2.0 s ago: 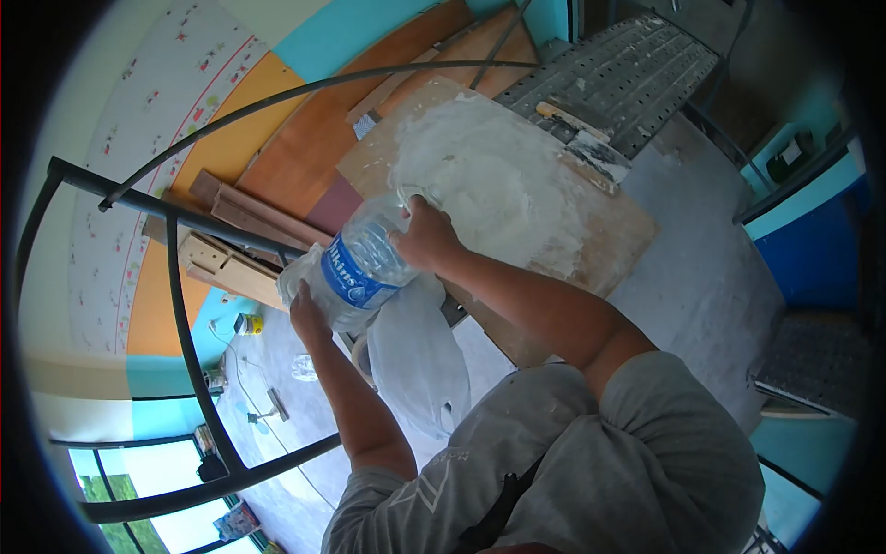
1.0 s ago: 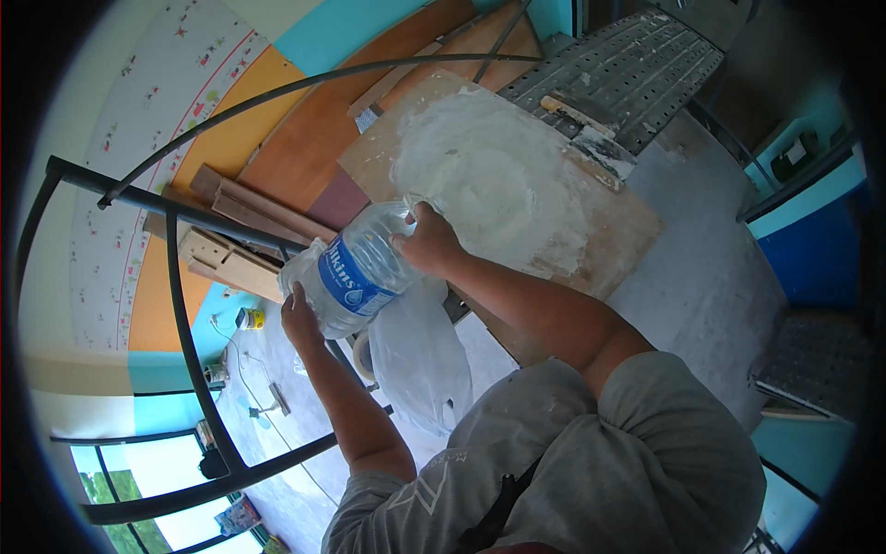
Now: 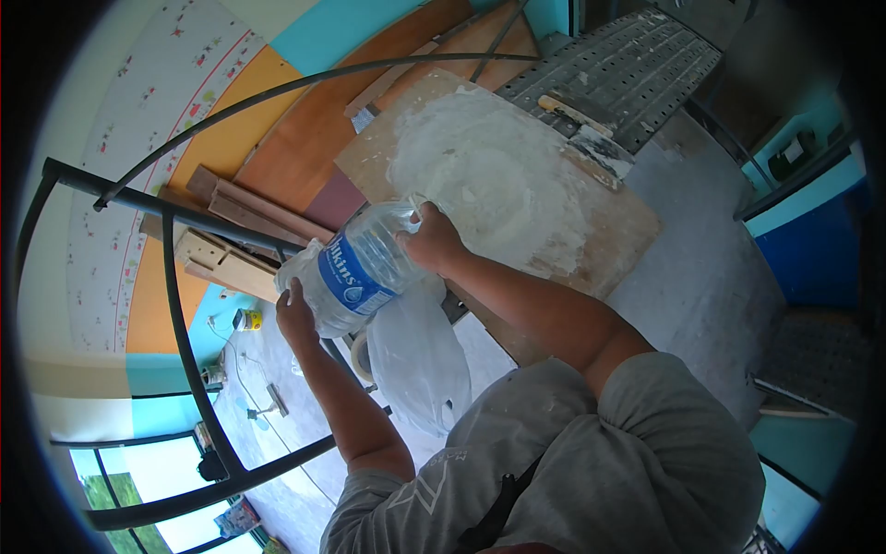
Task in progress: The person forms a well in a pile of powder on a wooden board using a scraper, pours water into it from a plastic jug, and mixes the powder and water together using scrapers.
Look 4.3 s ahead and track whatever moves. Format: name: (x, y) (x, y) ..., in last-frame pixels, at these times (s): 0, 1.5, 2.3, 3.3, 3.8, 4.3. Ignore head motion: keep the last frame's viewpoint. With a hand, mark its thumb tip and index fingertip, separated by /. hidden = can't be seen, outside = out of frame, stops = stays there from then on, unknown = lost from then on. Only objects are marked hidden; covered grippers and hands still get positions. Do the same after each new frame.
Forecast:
clear plastic water jug with blue label: (354, 270) (354, 269) (341, 258) (301, 296) (308, 292) (308, 292)
left hand: (293, 280)/(291, 291) (293, 278)/(287, 288) (300, 287)/(314, 286) (309, 331)/(322, 329) (393, 348)/(385, 341) (552, 286)/(540, 283)
right hand: (398, 235)/(419, 219) (400, 238)/(419, 220) (343, 233)/(358, 188) (337, 332)/(298, 291) (703, 205)/(700, 188) (780, 178)/(777, 176)

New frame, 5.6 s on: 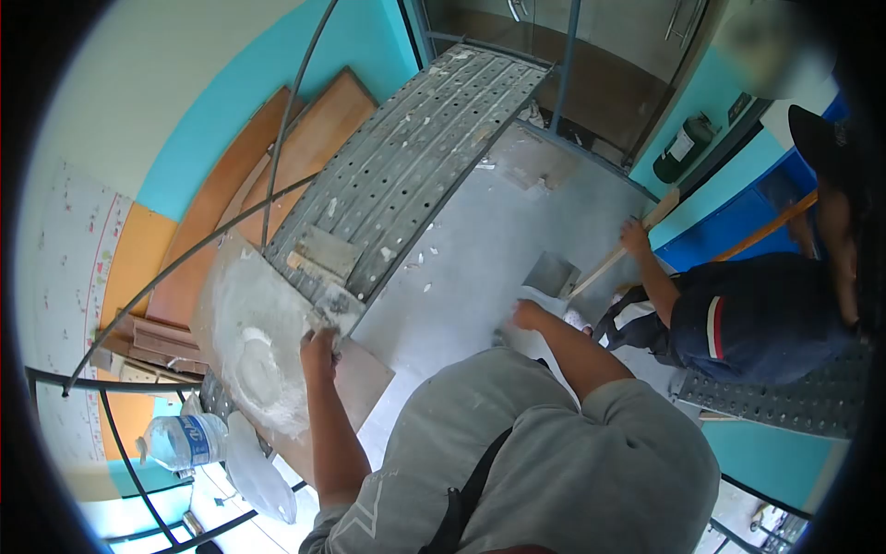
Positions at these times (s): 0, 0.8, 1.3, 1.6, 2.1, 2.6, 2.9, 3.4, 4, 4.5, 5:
wide steel scraper with wooden grip: (324, 256) (324, 256) (322, 257) (291, 263) (206, 322) (218, 341) (222, 355) (229, 377) (237, 391) (258, 366) (277, 338)
plaster-caked scraper with wooden grip: (335, 313) (351, 249) (361, 213) stops
left hand: (331, 330)/(324, 326) (352, 255)/(350, 258) (331, 272)/(319, 271) (300, 274)/(300, 279) (203, 343)/(204, 333) (215, 361)/(214, 347) (223, 377)/(220, 368) (238, 396)/(233, 393) (254, 403)/(244, 404) (263, 378)/(250, 378) (273, 350)/(265, 351)
right hand: (509, 324)/(513, 316) (417, 234)/(422, 229) (450, 251)/(455, 243) (411, 200)/(431, 216) stops

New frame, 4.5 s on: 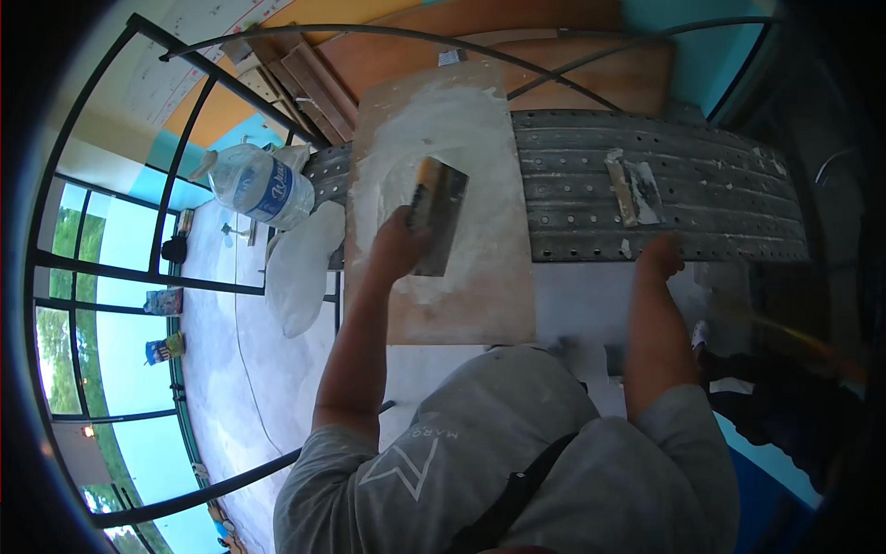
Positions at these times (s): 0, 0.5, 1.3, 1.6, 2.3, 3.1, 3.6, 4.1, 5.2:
wide steel scraper with wooden grip: (435, 215) (479, 208) (472, 171) (456, 177) (397, 235) (355, 255) (340, 214) (355, 190) (434, 251)
left hand: (428, 231)/(409, 213) (463, 215)/(449, 203) (462, 180)/(442, 176) (449, 183)/(432, 183) (377, 235)/(384, 215) (349, 264)/(348, 265) (336, 220)/(324, 217) (352, 198)/(337, 190) (408, 273)/(402, 254)

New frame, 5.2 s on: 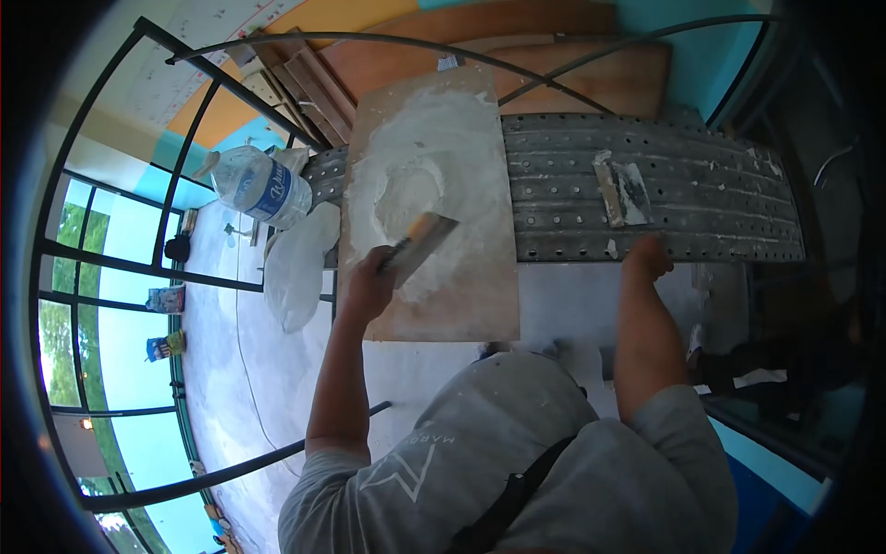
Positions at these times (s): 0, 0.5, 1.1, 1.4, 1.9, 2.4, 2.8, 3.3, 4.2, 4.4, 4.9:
wide steel scraper with wooden grip: (417, 248) (427, 227) (423, 223) (456, 210) (448, 164) (365, 245) (374, 269) (363, 232) (356, 239) (363, 232) (399, 186)
left hand: (394, 270)/(388, 251) (407, 233)/(405, 214) (414, 232)/(400, 213) (446, 215)/(426, 208) (447, 166)/(419, 146) (357, 265)/(347, 254) (373, 277)/(369, 273) (358, 236)/(350, 230) (349, 248)/(350, 245) (352, 241)/(354, 235) (395, 201)/(378, 182)

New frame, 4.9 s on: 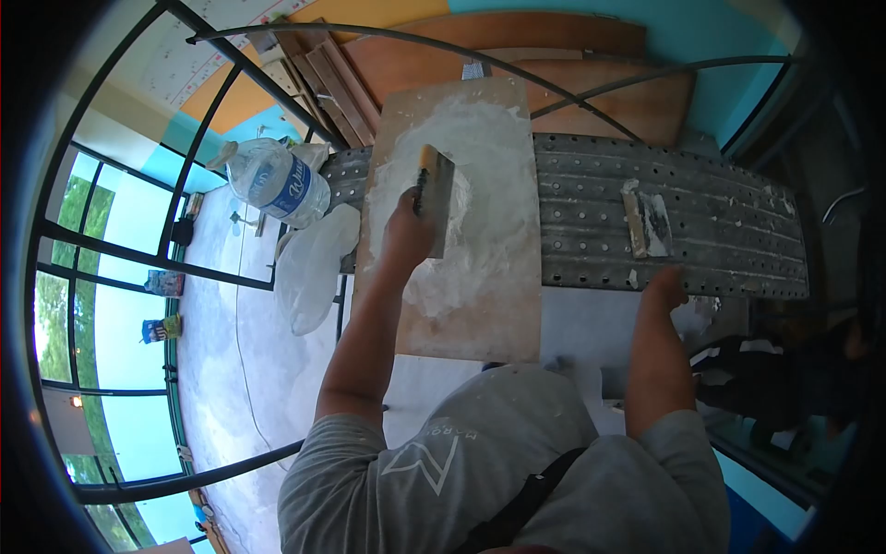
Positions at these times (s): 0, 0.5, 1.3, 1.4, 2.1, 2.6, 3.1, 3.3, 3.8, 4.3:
wide steel scraper with wooden grip: (432, 199) (415, 296) (405, 236) (391, 235) (380, 221) (403, 161) (434, 148) (448, 161) (457, 172) (477, 230)
left hand: (428, 215)/(410, 193) (423, 328)/(422, 311) (407, 238)/(394, 237) (388, 241)/(376, 238) (377, 230)/(362, 219) (389, 184)/(392, 166) (412, 162)/(420, 149) (423, 166)/(436, 158) (433, 169)/(443, 162) (460, 239)/(458, 221)

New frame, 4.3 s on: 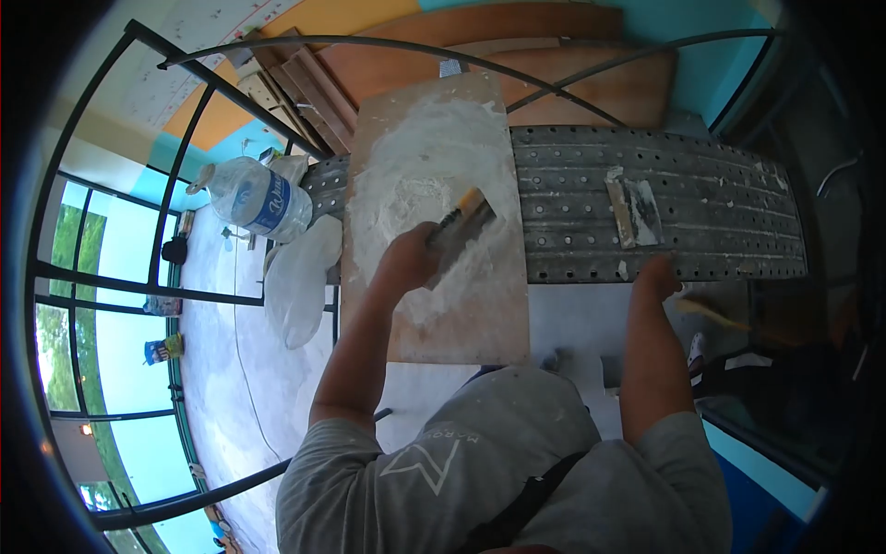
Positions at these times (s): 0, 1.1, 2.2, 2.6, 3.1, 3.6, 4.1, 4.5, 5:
wide steel scraper with wooden grip: (454, 234) (442, 219) (358, 209) (391, 168) (419, 167) (373, 197) (360, 255) (355, 295) (378, 322)
left hand: (436, 245)/(434, 227) (438, 233)/(419, 218) (348, 214)/(342, 202) (368, 185)/(375, 171) (399, 170)/(404, 166) (357, 229)/(355, 208) (362, 271)/(342, 262) (365, 303)/(349, 293) (366, 320)/(369, 311)
right hand: (673, 250)/(668, 282) (671, 252)/(667, 282) (673, 249)/(673, 279) (672, 255)/(670, 279) (663, 255)/(670, 275) (671, 259)/(674, 285) (677, 238)/(689, 236) (672, 230)/(688, 229) (621, 225)/(631, 218)

